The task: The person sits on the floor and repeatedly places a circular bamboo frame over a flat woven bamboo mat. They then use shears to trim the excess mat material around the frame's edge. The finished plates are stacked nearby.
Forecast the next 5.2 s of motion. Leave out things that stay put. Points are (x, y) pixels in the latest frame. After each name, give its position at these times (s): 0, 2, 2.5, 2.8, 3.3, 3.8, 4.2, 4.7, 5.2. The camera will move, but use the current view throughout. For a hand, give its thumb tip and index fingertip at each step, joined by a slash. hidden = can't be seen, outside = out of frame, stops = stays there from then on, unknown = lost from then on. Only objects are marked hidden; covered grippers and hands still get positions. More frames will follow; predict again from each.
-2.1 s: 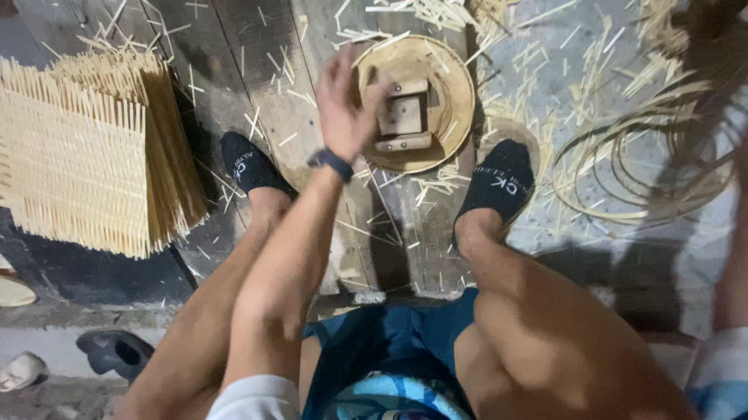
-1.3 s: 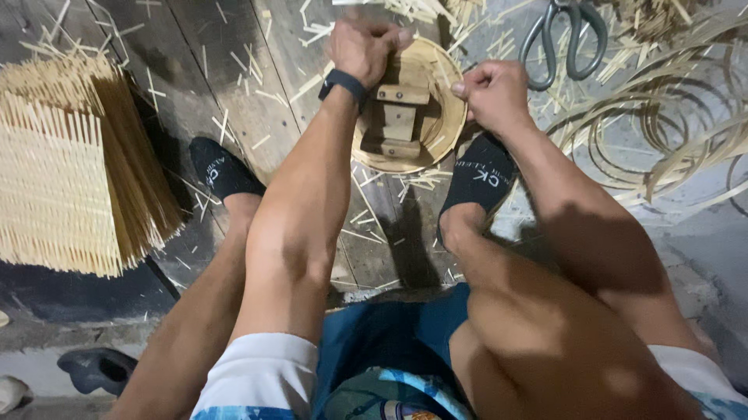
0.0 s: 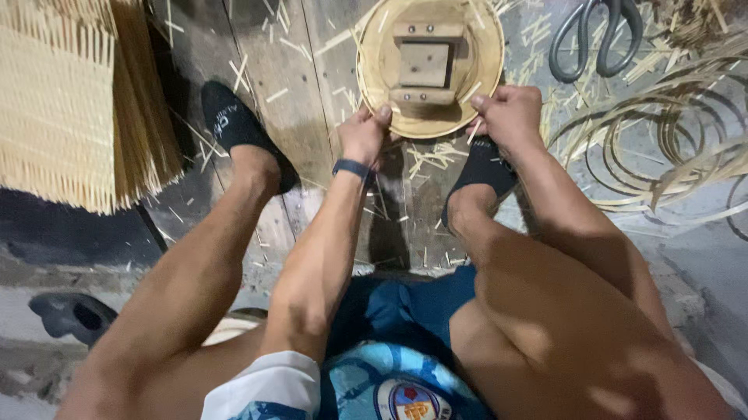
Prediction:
round wooden mold with handle: (429, 64) (445, 110) (448, 111) (449, 111) (450, 71) (397, 47) hidden hidden hidden
round woven bamboo plate: (430, 64) outside hidden hidden hidden hidden hidden hidden hidden
woven bamboo mat: (53, 111) (53, 111) (53, 111) (53, 111) (28, 90) outside (389, 56) (385, 45) (383, 55)
left hand: (388, 103)/(391, 93) outside unknown
right hand: (474, 98)/(472, 104) (491, 110)/(472, 89) (496, 114)/(476, 90) (495, 114)/(476, 91) (496, 67)/(482, 58) (472, 89)/(460, 99) (471, 59)/(474, 40) (460, 62)/(463, 46) (689, 98)/(733, 101)

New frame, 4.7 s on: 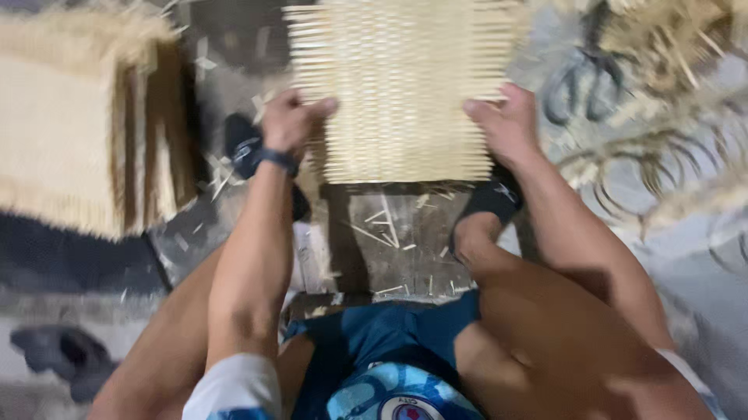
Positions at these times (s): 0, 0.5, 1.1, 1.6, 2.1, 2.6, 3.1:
thin bamboo hoop: hidden hidden (707, 101) (482, 94) (470, 112) (411, 76) (403, 94)
left hand: (334, 103)/(321, 102) (296, 96)/(255, 73) (433, 43)/(432, 21) (343, 46)/(355, 82) (471, 124)/(467, 112) (302, 59)/(319, 48) (333, 88)/(325, 80)
right hand: (466, 104)/(468, 91) (666, 141)/(704, 144) outside outside/(623, 47) (544, 31)/(525, 39) (490, 57)/(493, 39) (476, 72)/(470, 45)

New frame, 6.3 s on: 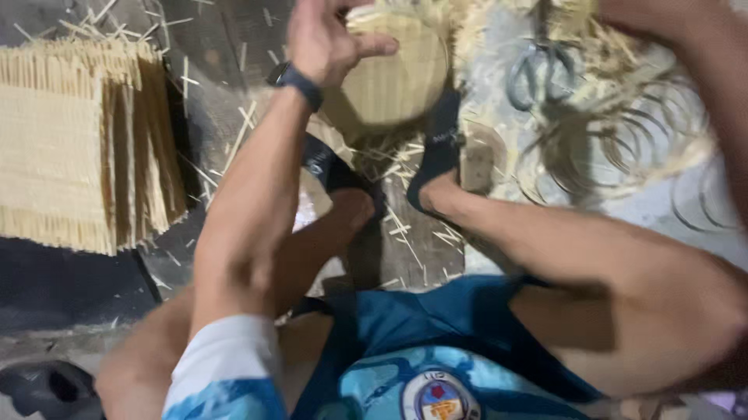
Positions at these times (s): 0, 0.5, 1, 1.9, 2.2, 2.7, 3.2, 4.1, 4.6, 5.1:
round wooden mold with handle: hidden (378, 101) (384, 96) (402, 103) (402, 105) (400, 105) (397, 111) (405, 107) (404, 106) (397, 108)
metal shears: (541, 61) (542, 66) (536, 107) (480, 81) (476, 74) (482, 75) (466, 68) (472, 82) stops
woven bamboo mat: (388, 68) (387, 98) (395, 83) (408, 93) (407, 96) (403, 100) (400, 109) (405, 99) (404, 101) (395, 103)
left hand: (396, 51)/(368, 7) (348, 145)/(344, 130) (411, 134)/(393, 63) (424, 132)/(412, 94) (423, 139)/(417, 95) (415, 147)/(419, 99) (392, 162)/(419, 114) (420, 146)/(408, 77) (407, 132)/(378, 72) (395, 149)/(402, 73)

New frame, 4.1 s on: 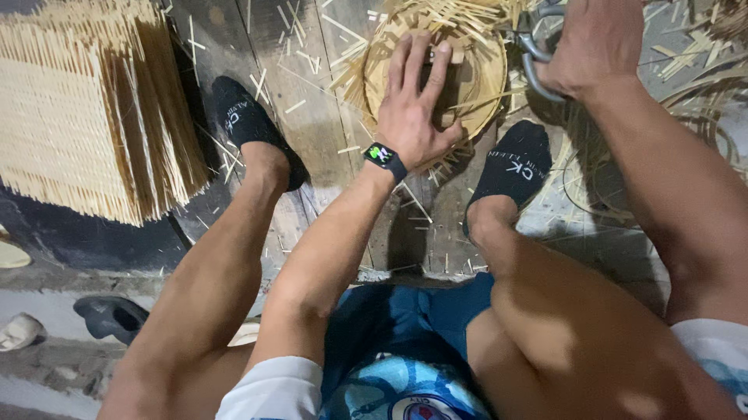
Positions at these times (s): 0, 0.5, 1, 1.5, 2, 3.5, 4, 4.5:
metal shears: (528, 42) (532, 41) (533, 33) (532, 33) hidden (560, 45) (560, 46) hidden
left hand: (453, 122)/(441, 39) (440, 104)/(405, 32) (423, 123)/(436, 32) (466, 98)/(393, 27) (438, 116)/(407, 20) (416, 127)/(457, 51) (451, 125)/(463, 88) (457, 112)/(457, 101)
right hand: (552, 57)/(585, 35) (558, 49)/(566, 33) (549, 57)/(576, 48) (538, 56)/(580, 46) unknown

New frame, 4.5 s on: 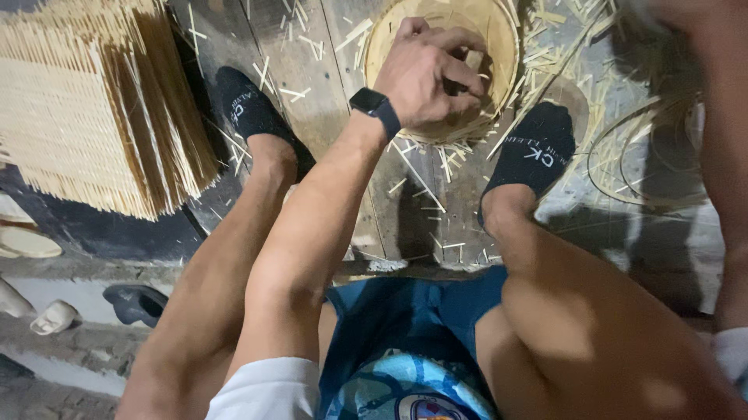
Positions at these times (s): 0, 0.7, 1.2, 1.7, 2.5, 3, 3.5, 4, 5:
round wooden mold with handle: (444, 65) (444, 79) (455, 76) (457, 75) (460, 41) (455, 40) (494, 44) (644, 36) (487, 41)
woven bamboo mat: (442, 63) (449, 71) (459, 67) (460, 67) (461, 45) (455, 43) (442, 17) (401, 9) hidden
left hand: (472, 97)/(472, 84) (437, 5)/outside outside outside (399, 80)/(411, 75) (422, 102)/(411, 84) (378, 25)/(394, 8) outside unknown

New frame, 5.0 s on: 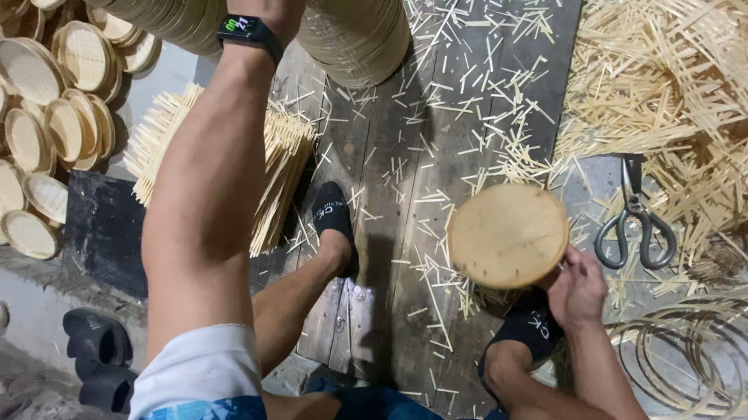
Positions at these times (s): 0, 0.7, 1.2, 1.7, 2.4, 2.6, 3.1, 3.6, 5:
round wooden mold with handle: (508, 236) (520, 253) (484, 224) (492, 218) hidden hidden hidden hidden hidden
woven bamboo mat: (175, 157) (175, 157) (199, 160) (153, 162) (485, 222) (482, 220) (488, 224) stops
thin bamboo hoop: hidden hidden hidden hidden hidden hidden hidden outside (497, 213)
right hand: (580, 252)/(548, 237) (549, 267)/(551, 262) (504, 261)/(499, 247) (538, 271)/(525, 273) (529, 246)/(533, 238) (526, 245)/(534, 238) (692, 316)/(721, 323) outside (587, 225)/(589, 211)

